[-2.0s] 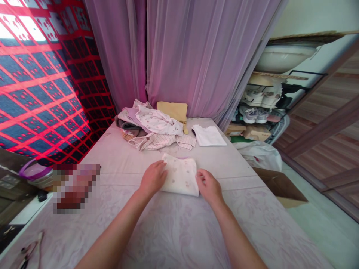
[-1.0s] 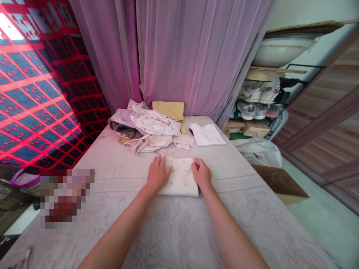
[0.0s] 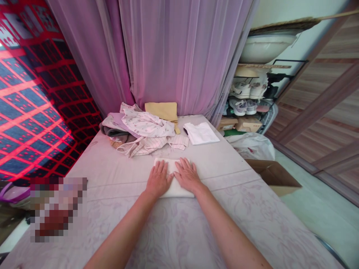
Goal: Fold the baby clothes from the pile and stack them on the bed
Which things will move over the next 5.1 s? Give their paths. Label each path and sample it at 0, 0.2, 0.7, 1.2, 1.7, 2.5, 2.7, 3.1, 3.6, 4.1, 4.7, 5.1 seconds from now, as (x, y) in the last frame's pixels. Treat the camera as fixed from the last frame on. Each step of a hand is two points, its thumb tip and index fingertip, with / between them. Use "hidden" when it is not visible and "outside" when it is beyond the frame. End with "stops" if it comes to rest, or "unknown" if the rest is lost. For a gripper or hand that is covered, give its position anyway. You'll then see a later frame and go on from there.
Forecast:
white baby shirt with purple collar: (174, 178) (174, 178) (174, 177) (174, 177) (173, 177) (172, 178) (172, 178) (172, 178) (172, 173) (172, 170) (170, 166) (170, 174)
left hand: (173, 174)/(168, 164) (172, 174)/(167, 164) (172, 175)/(166, 164) (172, 175)/(166, 164) (170, 172)/(169, 164) (171, 190)/(173, 178) (177, 198)/(178, 183) (173, 195)/(184, 185) (171, 191)/(179, 181) (168, 185)/(176, 174) (159, 169)/(165, 165) (146, 174)/(144, 170)
right hand: (175, 172)/(175, 163) (175, 172)/(174, 164) (187, 161)/(186, 163) (186, 160)/(186, 159) (180, 170)/(177, 162) (179, 184)/(176, 174) (201, 174)/(195, 171) (205, 172)/(200, 173) (204, 173)/(198, 174) (206, 172)/(200, 173) (205, 172)/(199, 173) (196, 175)/(195, 172)

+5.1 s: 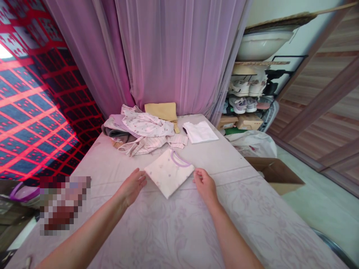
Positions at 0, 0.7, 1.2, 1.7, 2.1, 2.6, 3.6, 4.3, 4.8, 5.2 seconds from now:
left hand: (146, 172)/(144, 168) (157, 184)/(156, 172) (172, 176)/(168, 166) (159, 176)/(158, 167) (154, 161)/(154, 161) (159, 159)/(157, 162) (161, 157)/(159, 161) (161, 157)/(160, 161) (164, 164)/(162, 156) (170, 168)/(165, 157)
right hand: (194, 173)/(194, 170) (186, 161)/(187, 159) (178, 168)/(177, 161) (189, 175)/(187, 167) (191, 163)/(190, 162) (188, 158)/(187, 161) (187, 155)/(187, 159) (187, 158)/(186, 162) (183, 162)/(183, 155) (180, 165)/(180, 157)

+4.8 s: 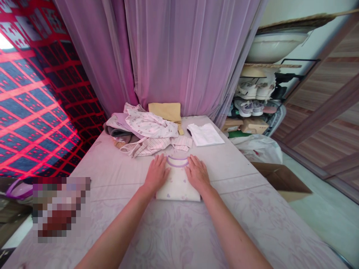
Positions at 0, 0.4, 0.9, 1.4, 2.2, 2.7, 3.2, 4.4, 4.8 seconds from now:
left hand: (168, 168)/(166, 158) (174, 171)/(169, 160) (173, 187)/(170, 172) (153, 191)/(152, 192) (159, 199)/(159, 193) (162, 199)/(160, 196) (162, 198)/(161, 197) (161, 197)/(163, 191) (161, 196)/(162, 191)
right hand: (188, 166)/(187, 158) (184, 168)/(185, 160) (181, 184)/(179, 173) (196, 180)/(193, 175) (199, 190)/(200, 192) (199, 191)/(201, 194) (202, 189)/(202, 186) (197, 199)/(194, 180) (197, 196)/(196, 177)

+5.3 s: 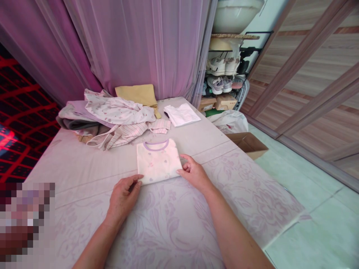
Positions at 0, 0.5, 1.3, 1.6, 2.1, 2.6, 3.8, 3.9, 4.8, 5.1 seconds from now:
left hand: (140, 182)/(142, 177) (140, 183)/(142, 176) (142, 183)/(143, 177) (141, 184)/(143, 178) (149, 189)/(149, 173) (151, 189)/(151, 173) (150, 193)/(149, 173) (154, 199)/(155, 178) (142, 190)/(141, 178) (142, 187)/(146, 176)
right hand: (178, 171)/(179, 157) (183, 173)/(179, 160) (184, 172)/(179, 160) (182, 173)/(180, 159) (179, 169)/(175, 157) (170, 170)/(168, 161) (159, 174)/(157, 160) (159, 177)/(157, 163) (153, 183)/(149, 177) (153, 183)/(150, 177)

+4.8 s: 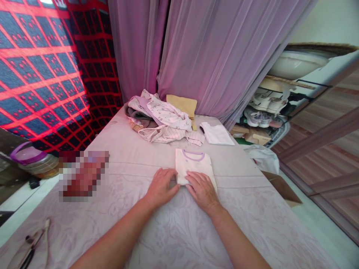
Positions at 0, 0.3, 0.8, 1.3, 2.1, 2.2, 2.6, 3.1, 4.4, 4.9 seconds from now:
white baby shirt with purple collar: (195, 170) (195, 170) (193, 168) (190, 173) (189, 183) (190, 184) (194, 177) stops
left hand: (177, 187)/(179, 175) (176, 184)/(182, 175) (178, 183)/(181, 166) (171, 174)/(174, 169) (166, 171)/(167, 169) (166, 171)/(166, 169) (166, 172)/(167, 171) (166, 173)/(167, 173) (167, 172)/(167, 170) (181, 186)/(186, 179)
right hand: (188, 184)/(184, 178) (189, 184)/(185, 178) (196, 182)/(191, 174) (201, 188)/(197, 182) (200, 185)/(199, 181) (206, 179)/(208, 174) (206, 169)/(208, 170) (180, 184)/(181, 179) (182, 180)/(179, 178) (192, 185)/(188, 179)

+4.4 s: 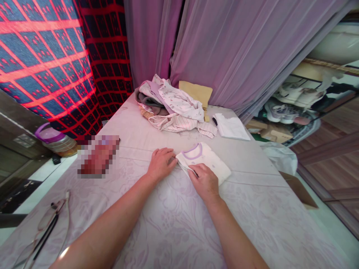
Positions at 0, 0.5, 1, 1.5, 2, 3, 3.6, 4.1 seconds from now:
left hand: (176, 160)/(176, 158) (189, 175)/(195, 169) (189, 178)/(196, 173) (200, 190)/(203, 186) (203, 192)/(204, 187) (193, 180)/(196, 180) (176, 157)/(174, 152) (181, 159)/(175, 159)
right hand: (191, 170)/(188, 168) (201, 176)/(197, 170) (210, 184)/(204, 182) (208, 195)/(206, 198) (209, 195)/(208, 199) (208, 196)/(205, 198) (226, 179)/(226, 171) (224, 168)/(223, 171)

